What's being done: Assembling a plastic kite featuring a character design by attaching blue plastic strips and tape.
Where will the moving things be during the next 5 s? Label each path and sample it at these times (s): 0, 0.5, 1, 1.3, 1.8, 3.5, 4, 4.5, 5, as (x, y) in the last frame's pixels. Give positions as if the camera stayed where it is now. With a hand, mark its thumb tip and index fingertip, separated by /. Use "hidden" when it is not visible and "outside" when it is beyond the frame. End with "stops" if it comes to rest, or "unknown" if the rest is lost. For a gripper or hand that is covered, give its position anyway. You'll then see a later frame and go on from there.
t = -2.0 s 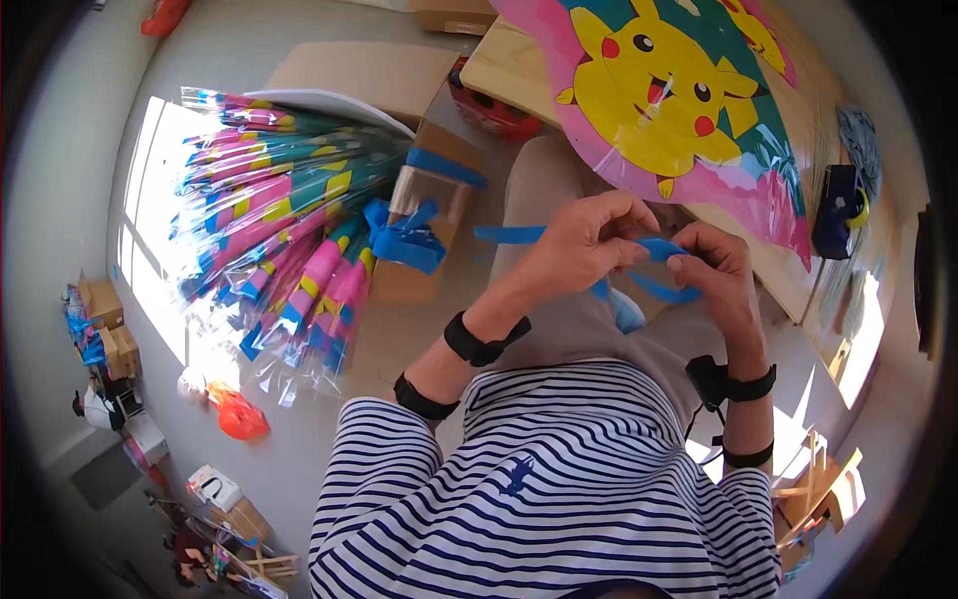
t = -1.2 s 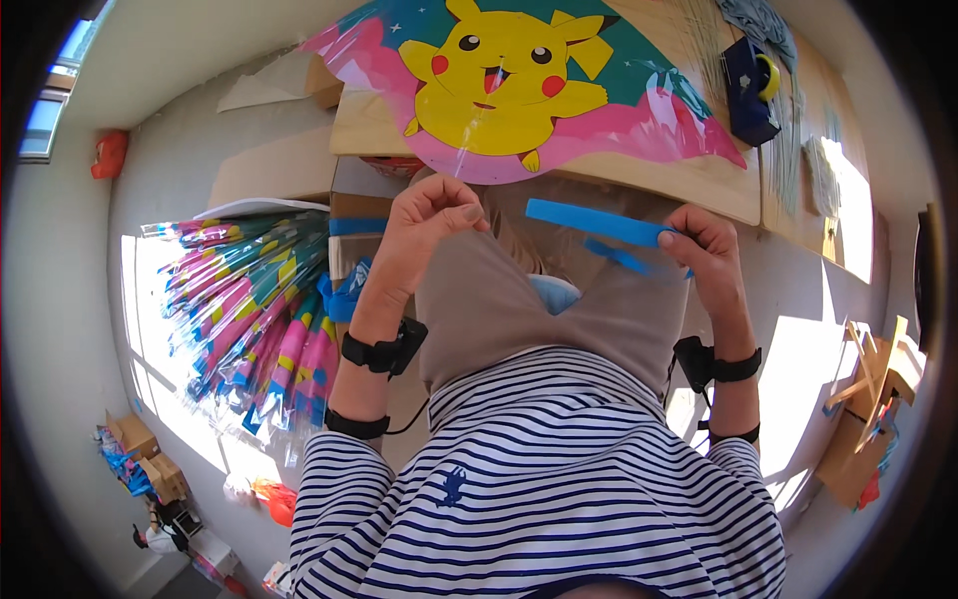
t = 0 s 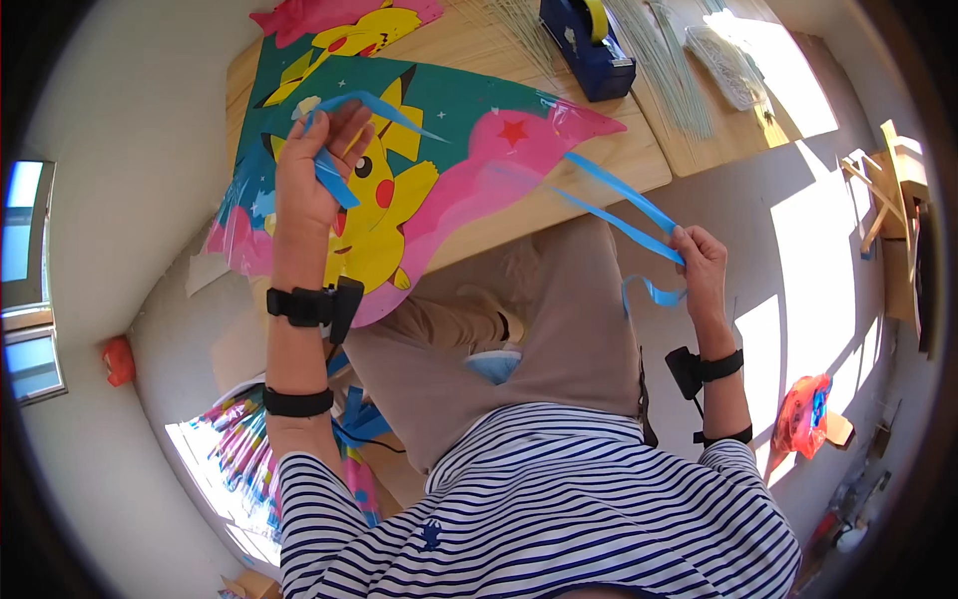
Pikachu plastic kite sheet: (356, 162) (356, 162) (339, 167) (323, 148) stops
blue plastic strip: (647, 240) (664, 261) (558, 185) (526, 219) (540, 222) (577, 203) (585, 202) (585, 201) (591, 210)
blue plastic strip: (367, 103) (383, 71) (401, 59) stops
left hand: (319, 113)/(330, 110) (350, 1)/outside (365, 216)/(327, 195) (338, 196)/(307, 168) (550, 281)/(562, 267) (542, 197)/(536, 190) (563, 220)/(570, 187) stops
right hand: (678, 226)/(674, 249) (687, 271)/(690, 288) (562, 174)/(573, 172) (534, 218)/(540, 211) (557, 237)/(558, 233) (586, 216)/(580, 238) (589, 209)/(586, 227) (589, 209)/(587, 227) (632, 194)/(640, 195)

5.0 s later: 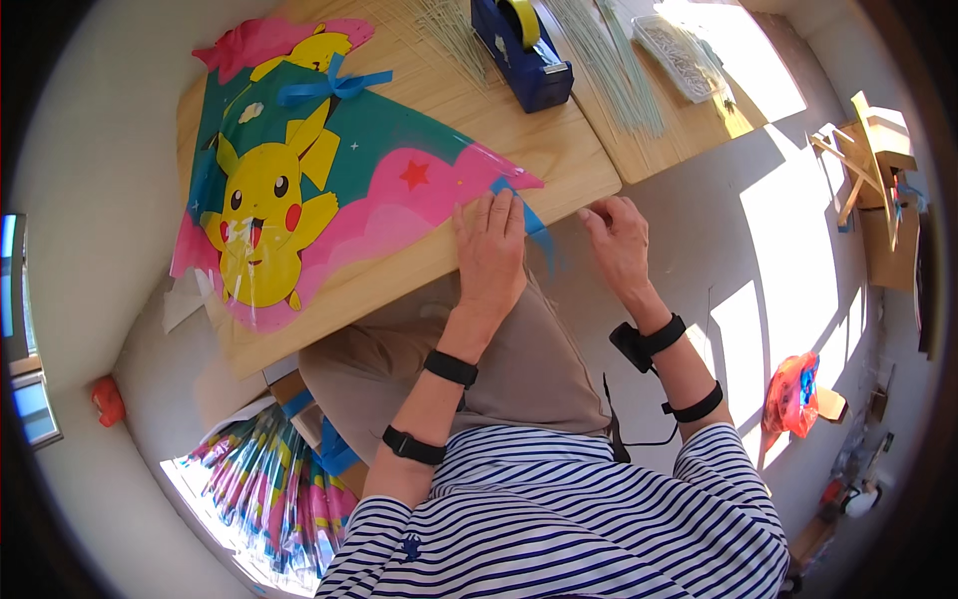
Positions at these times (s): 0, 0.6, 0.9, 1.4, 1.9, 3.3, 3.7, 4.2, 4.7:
piece of clear tape: hidden hidden hidden hidden hidden hidden (555, 84) (535, 117) (447, 133)
right hand: (581, 206)/(591, 205) (548, 50)/(556, 62) (558, 68)/(558, 77) (579, 103)/(566, 112) (565, 89)/(558, 96) (566, 73)/(566, 81) (557, 89)/(557, 96) (538, 121)/(538, 120) (483, 158)/(485, 159)

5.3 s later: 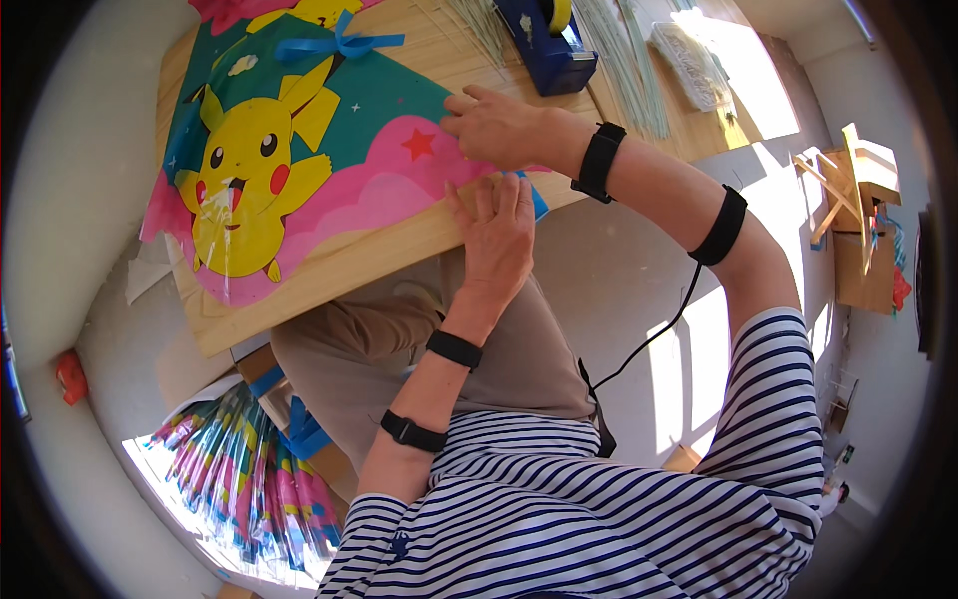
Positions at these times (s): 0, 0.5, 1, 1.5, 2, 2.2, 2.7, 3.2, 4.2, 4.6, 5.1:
Pikachu plastic kite sheet: (247, 141) (247, 141) (247, 141) (247, 141) (244, 140) (249, 141) (306, 133) (341, 122) (343, 118) (378, 80) (352, 96)
blue plastic strip: (537, 202) (538, 203) (540, 204) (541, 205) (540, 207) (544, 195) (567, 163) (505, 219) (504, 228) stops
blue plastic strip: (338, 45) (338, 45) (338, 45) (338, 45) (338, 45) (338, 45) (338, 45) (338, 45) (343, 113) (510, 202) (285, 494)
left hand: (512, 224)/(522, 182) (512, 224)/(523, 181) (517, 220)/(524, 182) (516, 219)/(523, 182) (515, 221)/(525, 176) (509, 227)/(515, 175) (364, 251)/(332, 218) (435, 231)/(405, 192) (451, 218)/(420, 173) (482, 153)/(455, 116) (254, 491)/(259, 435)
right hand: (484, 154)/(487, 155) (483, 156)/(486, 155) (480, 123)/(478, 122) (500, 149)/(512, 139) (505, 153)/(519, 138) (527, 132)/(533, 131) (567, 52)/(565, 50) (468, 145)/(479, 130) (370, 107)/(373, 106) (534, 197)/(526, 204) (279, 484)/(295, 490)

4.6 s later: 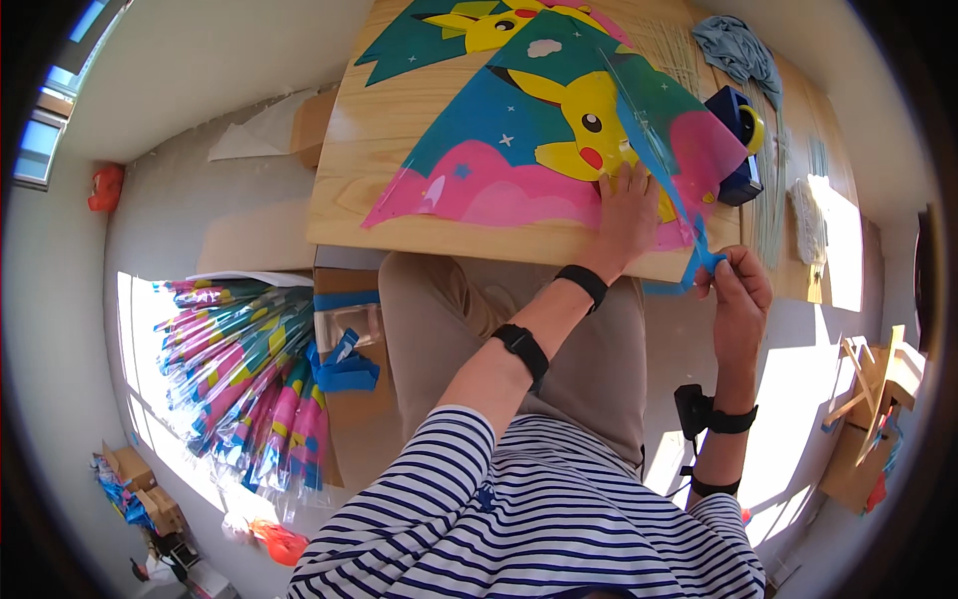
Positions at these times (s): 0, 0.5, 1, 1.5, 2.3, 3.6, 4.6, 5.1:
blue plastic strip: (700, 258) (431, 411) (345, 380) (392, 378) (389, 318) (378, 344) (366, 269) (370, 318)
left hand: (655, 215)/(650, 177) (394, 381)/(439, 327) (315, 420)/(312, 404) (396, 361)/(422, 352) (381, 325)/(387, 328) (374, 356)/(356, 341) (357, 297)/(362, 284) (362, 363)/(355, 339)
right hand: (720, 261)/(711, 263) (455, 382)/(455, 397) (411, 315)/(411, 336) (421, 370)/(405, 366) (418, 304)/(419, 309) (425, 316)/(424, 317) (394, 238)/(389, 230) (400, 261)/(396, 259)

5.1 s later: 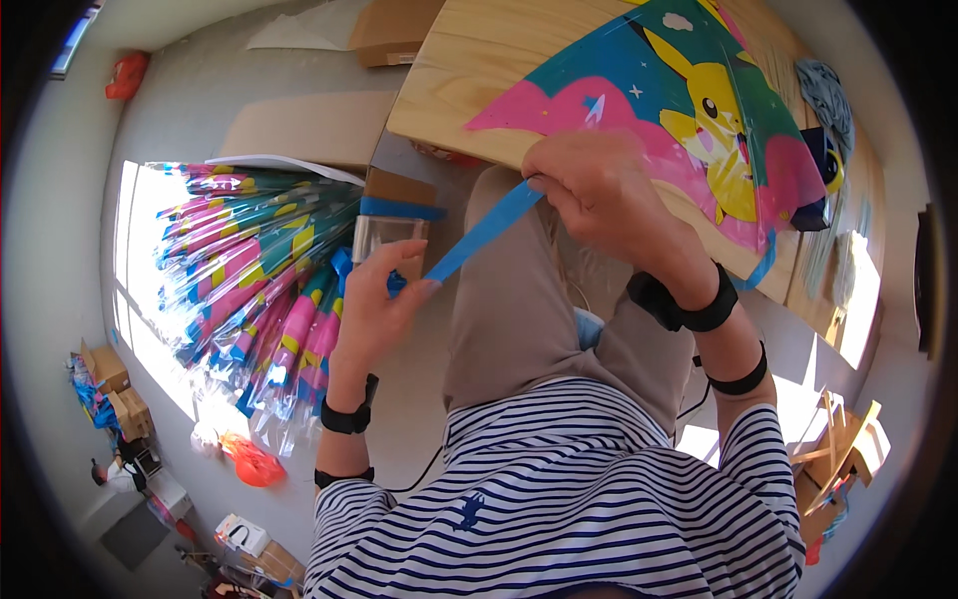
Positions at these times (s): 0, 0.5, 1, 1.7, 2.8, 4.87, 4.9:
blue plastic strip: (482, 232) (497, 163) (486, 144) (501, 126) (503, 126) (475, 126) (475, 124)
left hand: (430, 285)/(426, 255) (485, 180)/(483, 188) (476, 155)/(469, 167) (487, 179)/(498, 141) (497, 182)/(499, 137) (463, 178)/(470, 134) (462, 178)/(469, 135)
right hand: (544, 174)/(540, 171) (561, 156)/(560, 134) (519, 178)/(518, 138) (508, 179)/(506, 131) (514, 170)/(508, 131) (821, 201)/(813, 201) (820, 200)/(812, 201)

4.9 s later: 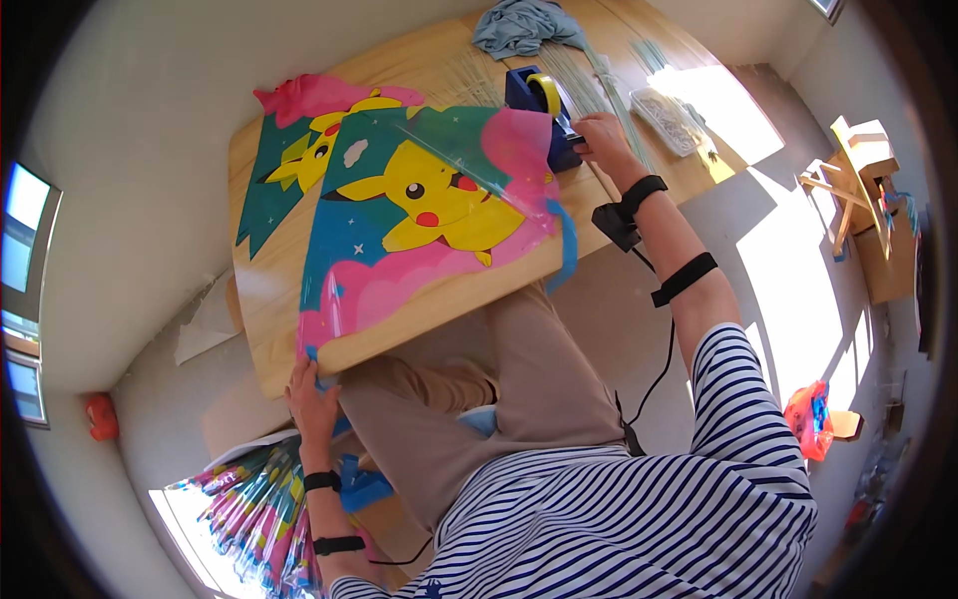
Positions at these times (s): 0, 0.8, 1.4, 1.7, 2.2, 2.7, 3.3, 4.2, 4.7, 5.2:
piece of clear tape: hidden hidden (573, 148) (574, 146) (599, 171) (342, 290) (324, 332) stops
right hand: (572, 118)/(575, 124) (581, 140)/(577, 145) (583, 145)/(579, 151) (581, 150)/(579, 150) (594, 165)/(596, 172) (348, 286)/(352, 279) (327, 328)/(331, 325) (327, 330)/(331, 324) (314, 328)/(326, 324) (328, 331)/(334, 315)

